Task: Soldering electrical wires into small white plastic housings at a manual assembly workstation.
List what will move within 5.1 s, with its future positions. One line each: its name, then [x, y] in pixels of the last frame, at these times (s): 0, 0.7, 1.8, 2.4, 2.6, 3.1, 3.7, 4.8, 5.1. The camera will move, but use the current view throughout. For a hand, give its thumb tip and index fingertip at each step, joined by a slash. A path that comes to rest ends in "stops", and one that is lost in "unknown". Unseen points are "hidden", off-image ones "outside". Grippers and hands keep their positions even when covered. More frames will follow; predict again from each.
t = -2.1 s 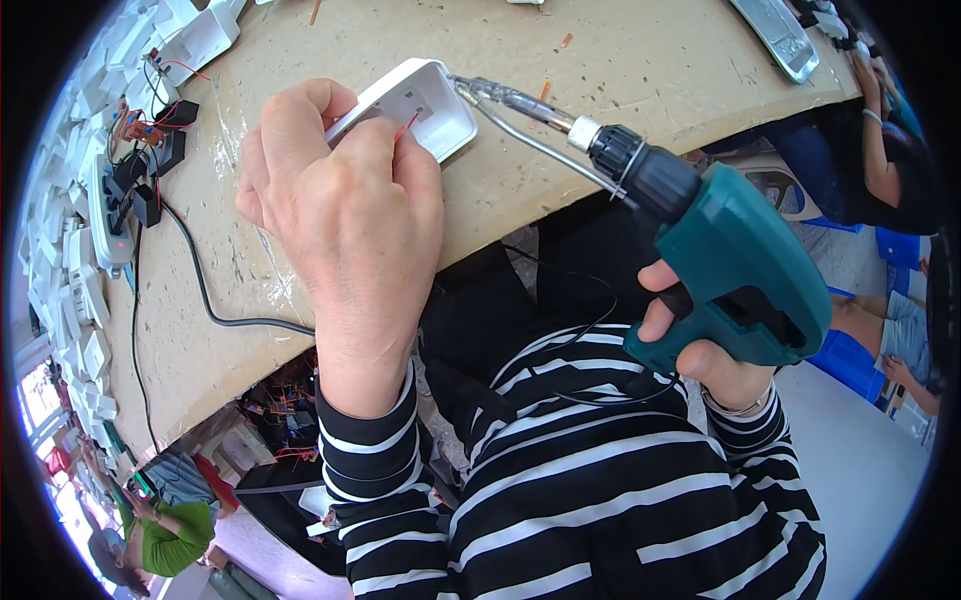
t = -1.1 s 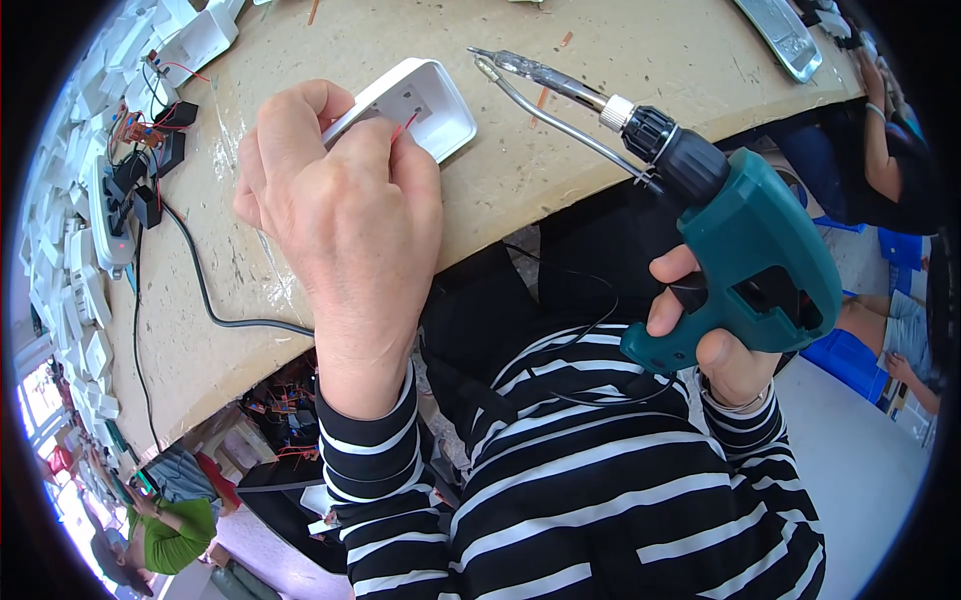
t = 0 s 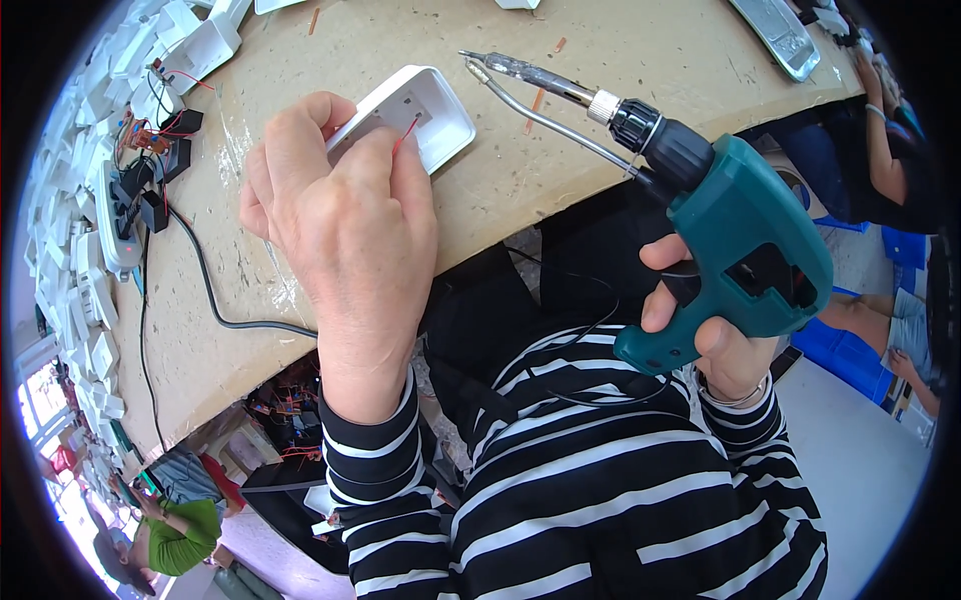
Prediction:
teal soldering gun: [739, 232] [666, 224] [740, 219] [735, 280] [719, 280] [698, 272] [679, 253] [672, 248] [669, 252]
white plastic housing: [411, 120] [362, 174] [383, 146] [406, 139] stops
small circuit board with red wires: [411, 127] [393, 271] [442, 231] [445, 222] stops
left hand: [394, 152]/[390, 150] [358, 238]/[365, 205] [389, 194]/[377, 172] [382, 165]/[379, 150] [392, 161]/[388, 149] stops
right hand: [704, 335]/[691, 191] [634, 317]/[637, 211] [698, 308]/[690, 184] [676, 387]/[669, 261] [659, 382]/[655, 266] [634, 364]/[641, 262] [616, 348]/[629, 238] [610, 344]/[628, 229] [609, 345]/[627, 230]

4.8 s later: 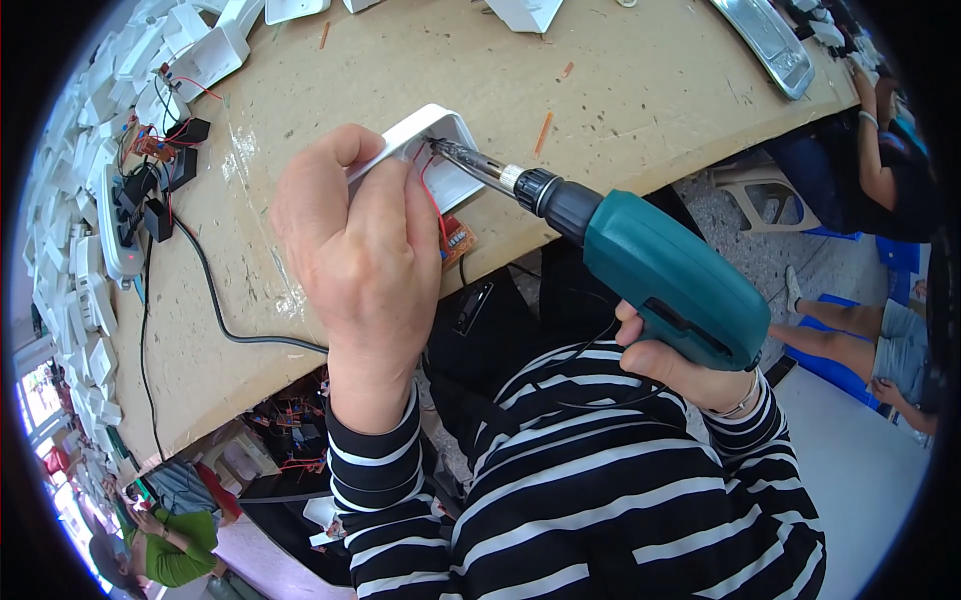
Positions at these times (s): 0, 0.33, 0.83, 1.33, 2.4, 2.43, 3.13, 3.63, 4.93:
teal soldering gun: [670, 270] [668, 274] [674, 279] [667, 276] [680, 290] [681, 290] [686, 295] [685, 295] [782, 172]
white plastic housing: [420, 159] [421, 159] [421, 158] [420, 157] [422, 153] [422, 154] [426, 150] [425, 152] [300, 553]
small circuit board with red wires: [455, 240] [455, 241] [457, 239] [456, 238] [457, 239] [457, 239] [473, 251] [477, 253] [334, 553]
left hand: [404, 180]/[403, 171] [402, 181]/[401, 170] [403, 177]/[402, 169] [402, 176]/[401, 165] [403, 175]/[401, 164] [402, 175]/[400, 163] [426, 174]/[404, 166] [418, 180]/[397, 172] [306, 557]/[306, 552]
right hand: [610, 362]/[629, 251] [610, 362]/[628, 252] [611, 363]/[632, 256] [606, 360]/[625, 255] [616, 375]/[635, 271] [617, 376]/[635, 271] [622, 377]/[639, 274] [621, 380]/[637, 277] [770, 238]/[732, 153]

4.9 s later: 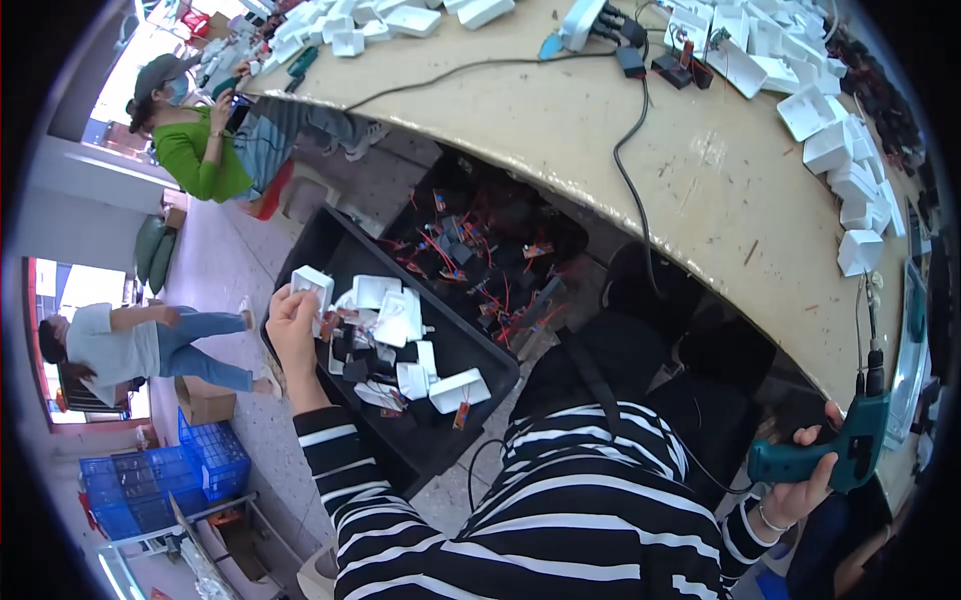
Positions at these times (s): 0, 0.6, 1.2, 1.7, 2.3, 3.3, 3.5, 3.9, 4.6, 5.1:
teal soldering gun: [859, 435] [855, 450] [855, 438] [848, 447] [840, 466] [849, 436] [850, 439] [847, 438] [852, 430] [864, 397]
white plastic housing: hidden hidden [754, 77] [794, 151] [778, 233] stops
black module with red wires: [713, 83] [713, 83] [713, 83] [713, 83] [713, 83] hidden hidden [692, 72] [743, 95] [726, 159]
left hand: [308, 296]/[311, 294] [545, 40]/[540, 24] [728, 63]/[746, 69] [771, 135]/[763, 120] [752, 224]/[762, 187] [732, 125]/[724, 123] [711, 120]/[710, 118] [639, 58]/[664, 58] outside [766, 214]/[767, 210]
right hand: [831, 457]/[847, 410] [827, 464]/[851, 424] [834, 444]/[851, 414] [828, 455]/[842, 419] [815, 475]/[834, 439] [827, 446]/[837, 414] [824, 451]/[829, 416] [822, 451]/[845, 413] [828, 442]/[839, 405] [843, 419]/[846, 376]

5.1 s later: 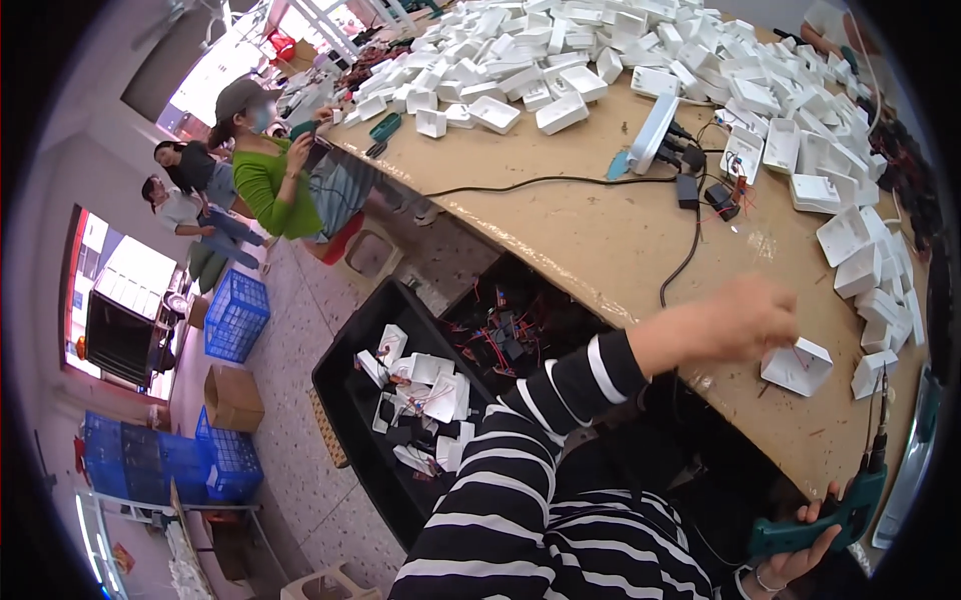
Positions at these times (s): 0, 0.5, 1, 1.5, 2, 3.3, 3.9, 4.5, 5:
teal soldering gun: [859, 502] [843, 474] [839, 476] [839, 437] [841, 436] [785, 544] [798, 532] [808, 523] [808, 524]
black module with red wires: [755, 293] [726, 351] [725, 341] [737, 349] [731, 347] stops
left hand: [781, 346]/[782, 343] [780, 446]/[781, 438] [766, 413]/[778, 408] [767, 405]/[778, 402] [769, 402]/[779, 395] [780, 384]/[781, 384] stops
right hand: [833, 524]/[846, 483] [822, 505]/[833, 451] [823, 504]/[825, 444] [833, 452]/[822, 404] [836, 453]/[824, 409] [750, 552]/[773, 515] [763, 538]/[794, 505] [769, 532]/[808, 500] [767, 535]/[802, 504]

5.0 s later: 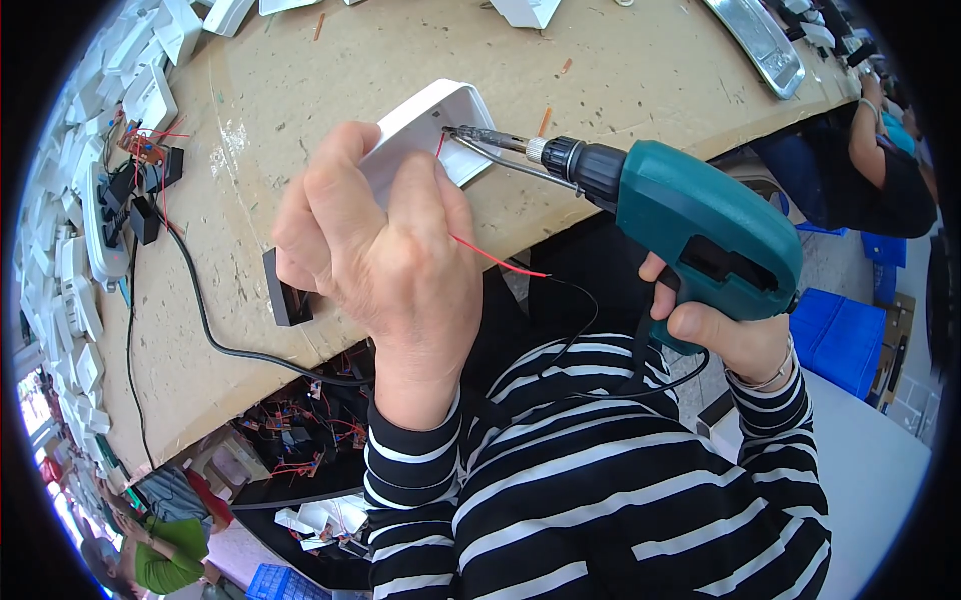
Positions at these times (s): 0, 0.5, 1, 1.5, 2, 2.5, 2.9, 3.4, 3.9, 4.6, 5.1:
teal soldering gun: [706, 228] [707, 225] [706, 226] [711, 230] [706, 232] [709, 230] [709, 235] [757, 258] [786, 221] [761, 139] [702, 163]
white plastic housing: [429, 136] [430, 136] [429, 135] [430, 135] [431, 134] [429, 132] [429, 135] [433, 131] [480, 115] [419, 143] [412, 153]
black module with red wires: [287, 289] [287, 290] [286, 290] [287, 290] [287, 291] [287, 289] [288, 294] [289, 288] [327, 253] [309, 252] [299, 284]
left hand: [427, 183]/[421, 178] [423, 177]/[423, 165] [424, 175]/[421, 164] [428, 180]/[423, 179] [424, 181]/[423, 179] [428, 181]/[422, 176] [425, 178]/[421, 163] [428, 175]/[425, 164] [455, 188]/[410, 146] [495, 269]/[480, 272] [497, 243]/[486, 212]
right hand: [665, 321]/[660, 209] [662, 327]/[659, 225] [663, 328]/[660, 225] [665, 330]/[663, 221] [664, 331]/[662, 216] [664, 334]/[660, 222] [665, 335]/[663, 228] [720, 349]/[699, 215] [761, 291]/[722, 207] [725, 192]/[712, 159] [721, 250]/[614, 144]

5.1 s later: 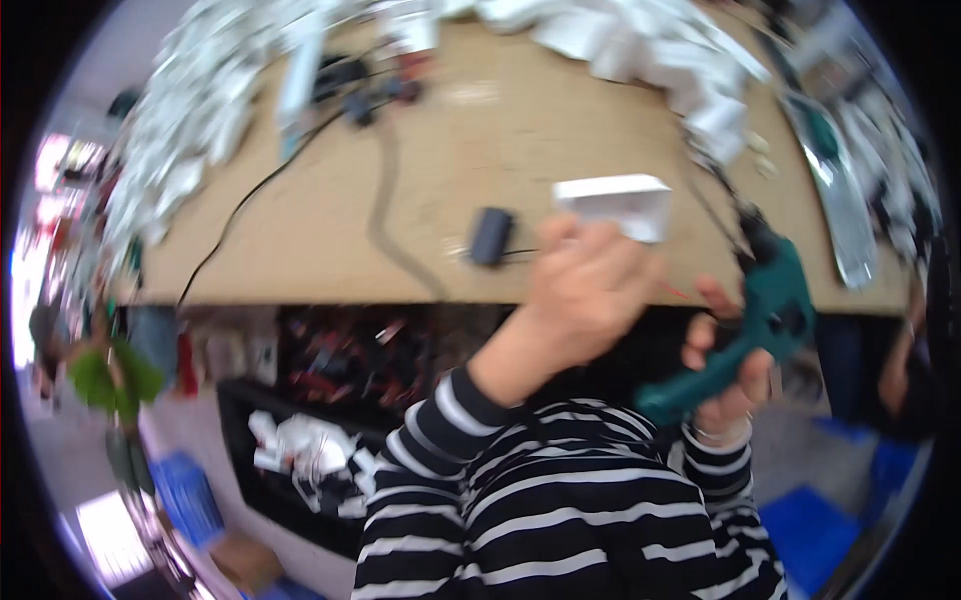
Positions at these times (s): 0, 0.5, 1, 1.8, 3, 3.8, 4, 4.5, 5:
teal soldering gun: [775, 303] [757, 286] [766, 268] [781, 385] [747, 355] stops
black module with red wires: [491, 235] [524, 230] [502, 236] stops
left hand: [639, 291]/[644, 268] [639, 279]/[659, 259] [620, 261]/[634, 247] [608, 213]/[607, 211] stops
right hand: [765, 359]/[729, 270] [752, 335]/[699, 260] [761, 310]/[710, 245] [756, 427]/[739, 355] [691, 399]/[724, 326] stops

